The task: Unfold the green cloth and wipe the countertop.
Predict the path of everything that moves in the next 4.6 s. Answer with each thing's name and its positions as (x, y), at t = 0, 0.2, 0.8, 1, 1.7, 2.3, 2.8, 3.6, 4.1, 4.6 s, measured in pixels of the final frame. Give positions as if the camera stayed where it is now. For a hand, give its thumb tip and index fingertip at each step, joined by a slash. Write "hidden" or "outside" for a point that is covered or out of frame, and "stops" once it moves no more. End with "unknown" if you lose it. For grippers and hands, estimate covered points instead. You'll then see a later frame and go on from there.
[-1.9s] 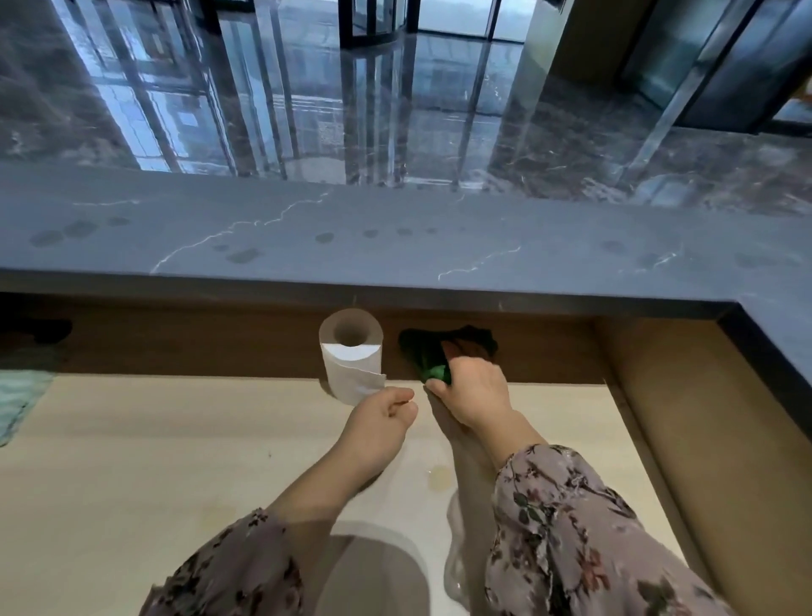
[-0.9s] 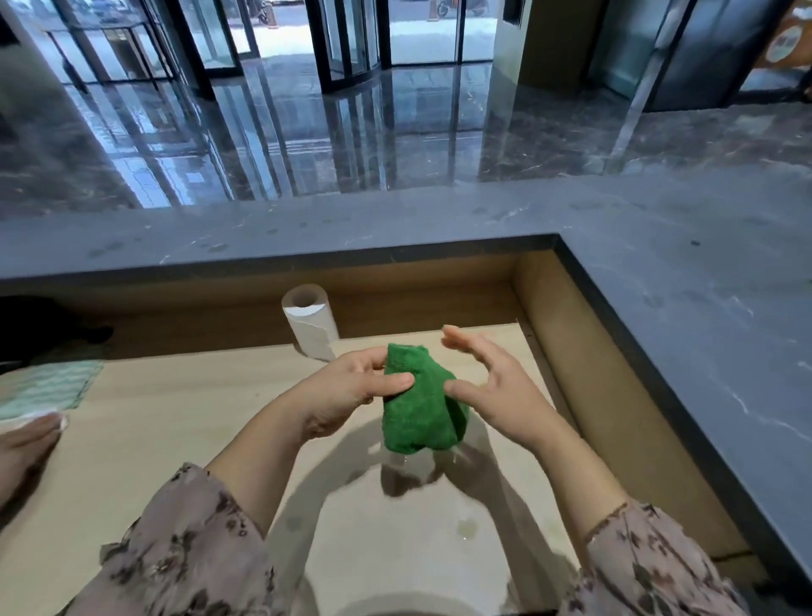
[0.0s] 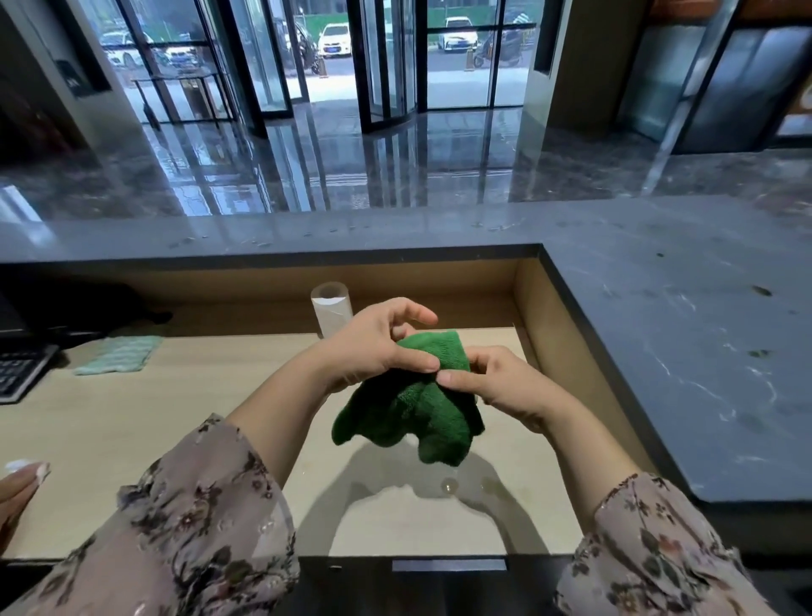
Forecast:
green cloth: (412, 400) (420, 410) (466, 389) (453, 395) (417, 401) (504, 467) (514, 486) (345, 445) (517, 452) (343, 470)
left hand: (435, 369)/(436, 325) (433, 358)/(431, 318) (418, 366)/(426, 391) (426, 357)/(440, 366) (414, 366)/(429, 356) (415, 408)/(405, 390) (372, 502)/(357, 434) (342, 512)/(325, 423) (322, 509)/(325, 423) (307, 516)/(321, 426)
right hand: (436, 378)/(429, 372) (434, 355)/(423, 356) (447, 335)/(435, 344) (448, 351)/(431, 350) (424, 380)/(423, 353) (502, 433)/(497, 416) (501, 472)/(528, 440) (327, 452)/(331, 415) (502, 445)/(521, 416) (317, 481)/(341, 453)

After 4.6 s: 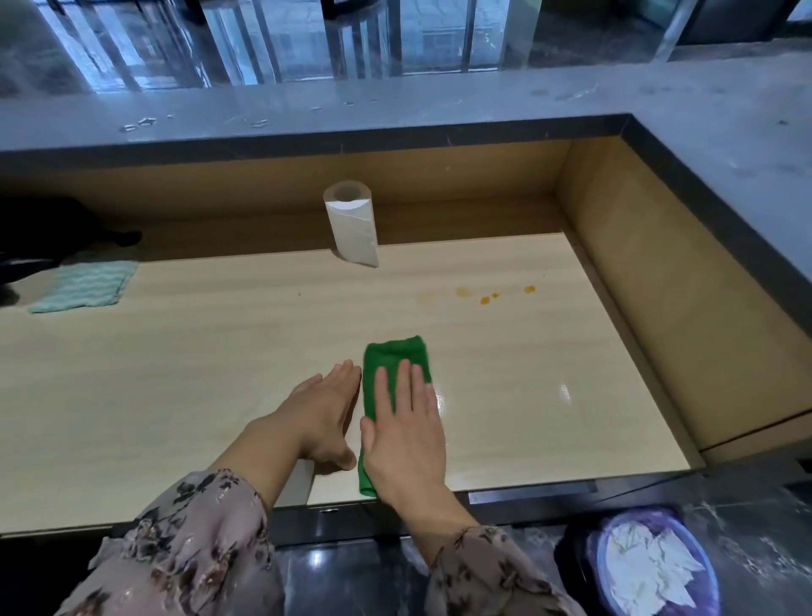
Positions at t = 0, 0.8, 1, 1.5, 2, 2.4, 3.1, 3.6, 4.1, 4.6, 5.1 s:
green cloth: (396, 404) (584, 326) (543, 298) (411, 301) (548, 269) (413, 265) (505, 233) (440, 232) (526, 233) (379, 286) (313, 329)
left hand: (361, 456)/(360, 355) (417, 380)/(383, 315) (406, 363)/(367, 301) (401, 362)/(365, 311) (397, 364)/(368, 290) (394, 362)/(377, 284) (412, 328)/(390, 257) (413, 328)/(388, 256) (413, 322)/(387, 252) (294, 338)/(265, 282) (229, 381)/(212, 321)
right hand: (368, 418)/(386, 384) (565, 316)/(590, 286) (526, 285)/(552, 261) (398, 307)/(389, 275) (534, 261)/(551, 236) (400, 265)/(400, 235) (486, 227)/(504, 225) (432, 231)/(425, 208) (511, 230)/(519, 227) (358, 292)/(372, 258) (313, 342)/(301, 312)

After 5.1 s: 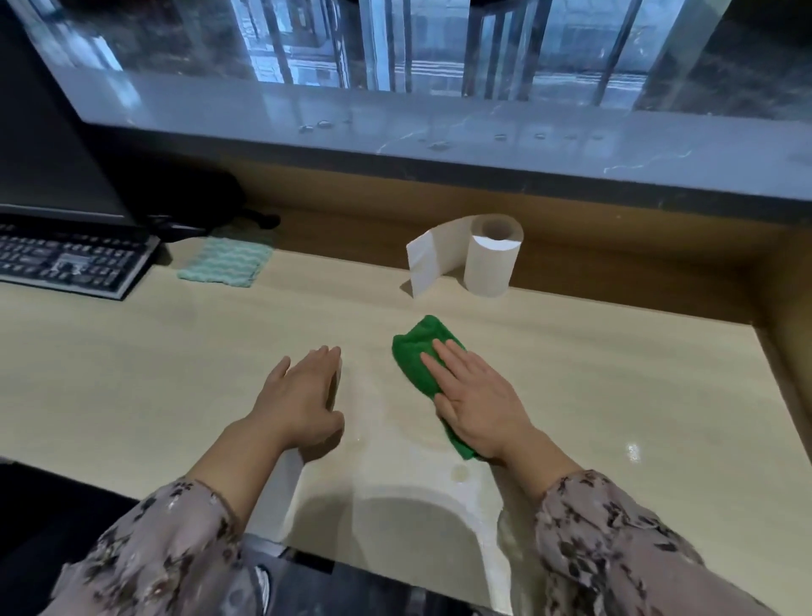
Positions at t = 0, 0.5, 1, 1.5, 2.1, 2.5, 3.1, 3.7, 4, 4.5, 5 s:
green cloth: (435, 375) (547, 406) (356, 424) (396, 416) (365, 334) (269, 443) (305, 313) (299, 400) (344, 469) (588, 500) (335, 400)
left hand: (342, 407)/(337, 337) (304, 423)/(294, 366) (241, 476)/(240, 408) (238, 498)/(238, 421) (228, 484)/(215, 429) (208, 491)/(185, 440) (215, 440)/(203, 397) (232, 430)/(217, 389) (265, 433)/(248, 397) (329, 420)/(318, 379) (284, 401)/(279, 361)
right hand: (436, 393)/(424, 349) (519, 416)/(551, 393) (348, 453)/(352, 415) (378, 438)/(381, 392) (355, 340)/(347, 307) (269, 474)/(239, 444) (292, 320)/(281, 292) (278, 416)/(272, 373) (328, 510)/(324, 462) (568, 506)/(578, 460) (309, 429)/(307, 387)

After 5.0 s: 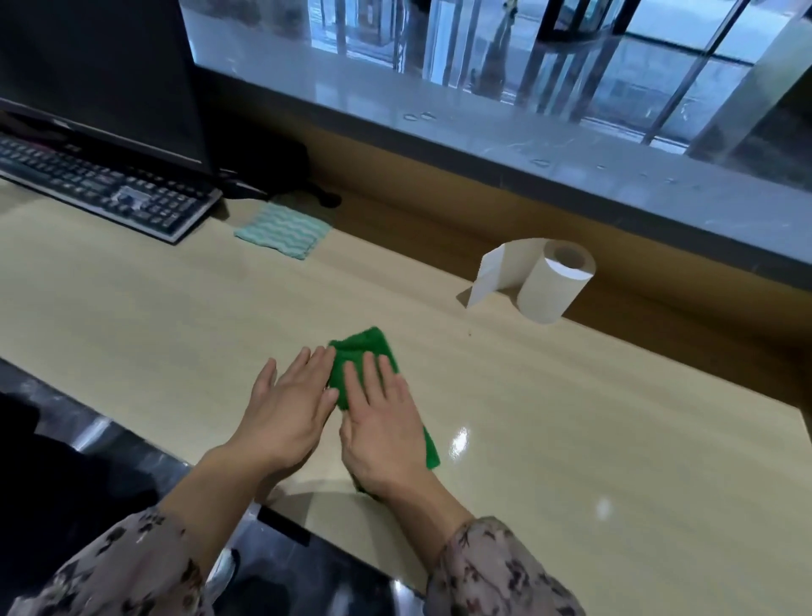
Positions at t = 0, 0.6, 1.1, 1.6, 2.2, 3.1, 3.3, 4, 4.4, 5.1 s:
green cloth: (377, 391) (438, 355) (390, 258) (471, 311) (605, 402) (474, 277) (522, 286) (648, 367) (489, 389) (781, 541)
white toilet paper roll: (556, 282) (556, 282) (556, 282) (556, 282) (557, 278) (425, 253) (446, 255) (486, 268) stops
left hand: (331, 382)/(330, 340) (335, 341)/(335, 307) (366, 322)/(362, 295) (386, 319)/(379, 287) (598, 298)/(548, 268) (459, 251)/(425, 209) (481, 253)/(445, 211) (529, 277)/(471, 219) (472, 342)/(425, 288) (433, 413)/(438, 395)
right hand: (348, 415)/(350, 373) (412, 369)/(422, 340) (375, 261)/(372, 235) (452, 305)/(477, 280) (587, 401)/(597, 383) (460, 277)/(463, 248) (511, 289)/(515, 261) (628, 358)/(655, 345) (465, 395)/(474, 374) (749, 526)/(792, 505)

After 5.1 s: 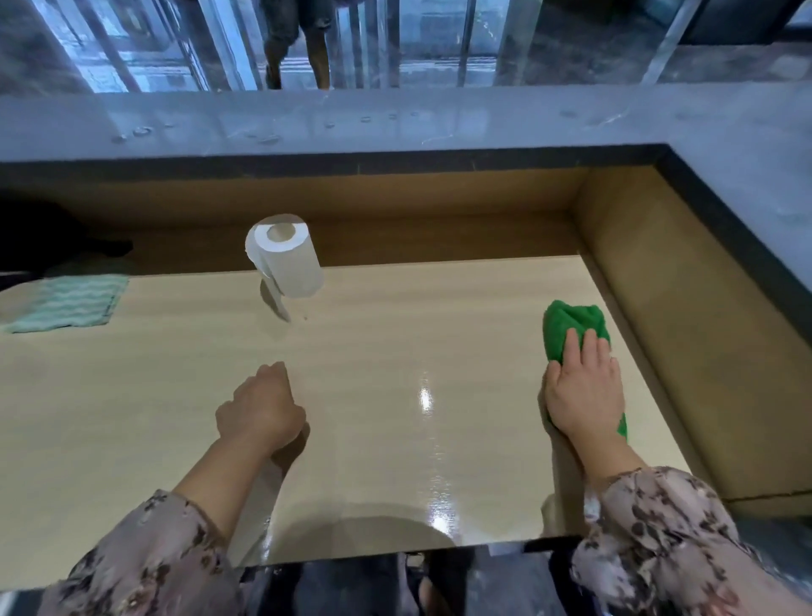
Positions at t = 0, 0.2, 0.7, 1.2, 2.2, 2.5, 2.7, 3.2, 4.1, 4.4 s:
green cloth: (580, 362) (518, 383) (362, 430) (614, 404) (356, 238) (376, 112) (388, 107) (278, 102) (415, 106) (373, 98)
left hand: (284, 407)/(283, 389) (280, 428)/(279, 411) (298, 431)/(300, 418) (305, 413)/(316, 399) (194, 268)/(185, 233) (180, 234)/(160, 204) (172, 208)/(133, 176) (124, 207)/(80, 137) (111, 198)/(86, 133) (93, 208)/(78, 133)
right hand: (557, 362)/(580, 332) (490, 379)/(523, 350) (354, 477)/(353, 435) (592, 420)/(608, 387) (342, 210)/(336, 222) (381, 69)/(373, 73) (384, 72)/(385, 77) (248, 98)/(276, 69) (401, 92)/(413, 73) (348, 100)/(381, 76)

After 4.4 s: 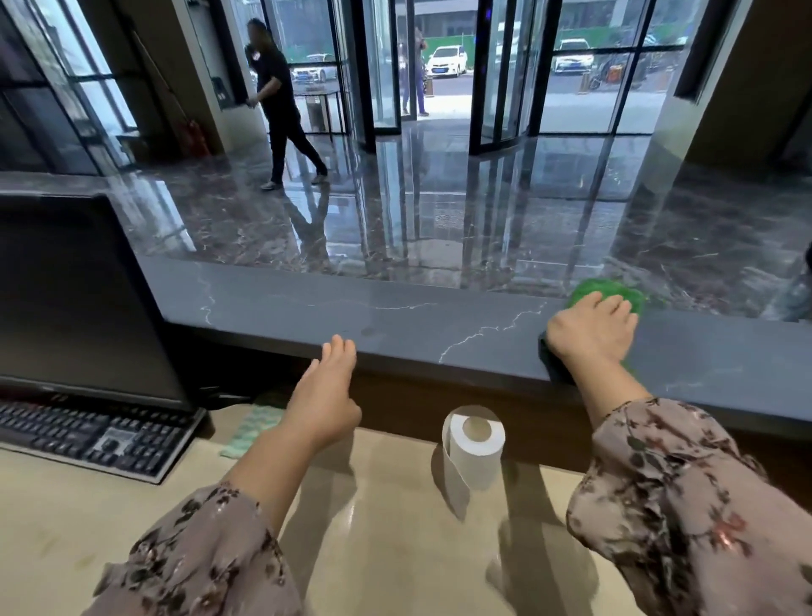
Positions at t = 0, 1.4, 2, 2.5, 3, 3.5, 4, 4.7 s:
green cloth: (596, 318) (397, 301) (251, 303) (362, 327) (533, 336) (346, 329) (277, 326) (442, 349)
left hand: (341, 395)/(346, 329) (234, 328)/(255, 347) (221, 332)/(257, 343) (267, 329)/(289, 351) (312, 345)/(329, 366) (226, 355)/(261, 368) (240, 320)/(267, 327) (442, 336)/(472, 344)
right hand: (572, 318)/(605, 297) (387, 290)/(402, 272) (241, 316)/(231, 292) (355, 336)/(345, 306) (527, 340)/(528, 311) (330, 358)/(331, 305) (288, 367)/(260, 340) (482, 403)/(438, 371)

